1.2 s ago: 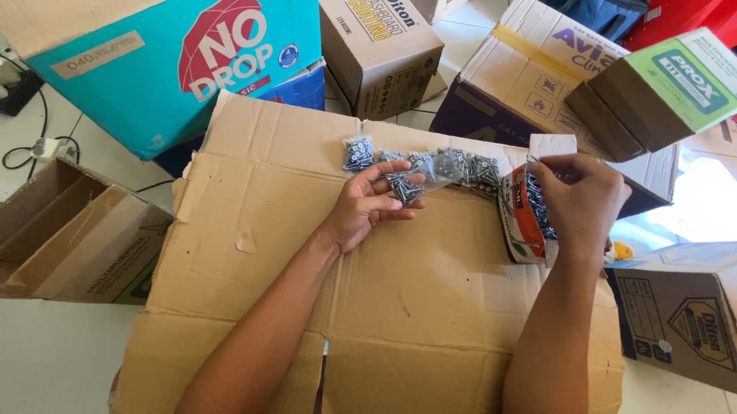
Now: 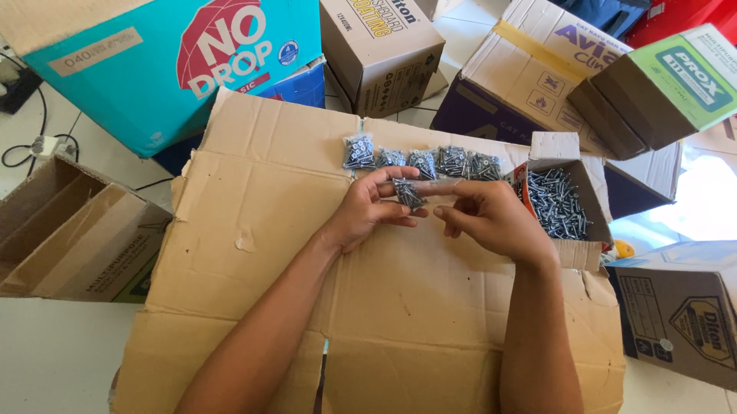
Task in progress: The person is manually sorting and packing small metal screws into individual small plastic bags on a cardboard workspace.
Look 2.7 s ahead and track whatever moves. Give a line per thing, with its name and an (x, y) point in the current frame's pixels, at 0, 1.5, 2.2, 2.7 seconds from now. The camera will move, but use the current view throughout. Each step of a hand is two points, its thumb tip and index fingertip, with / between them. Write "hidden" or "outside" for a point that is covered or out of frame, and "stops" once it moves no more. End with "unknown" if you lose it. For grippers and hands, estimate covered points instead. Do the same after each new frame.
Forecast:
small clear plastic bag of screws: (411, 192) (391, 166) (399, 170) (410, 179)
left hand: (408, 213)/(417, 171) (384, 186)/(387, 148) (390, 191)/(393, 155) (401, 198)/(404, 162)
right hand: (438, 212)/(420, 189) (543, 173)/(540, 170) (534, 196)/(538, 196) (504, 167)/(511, 171)

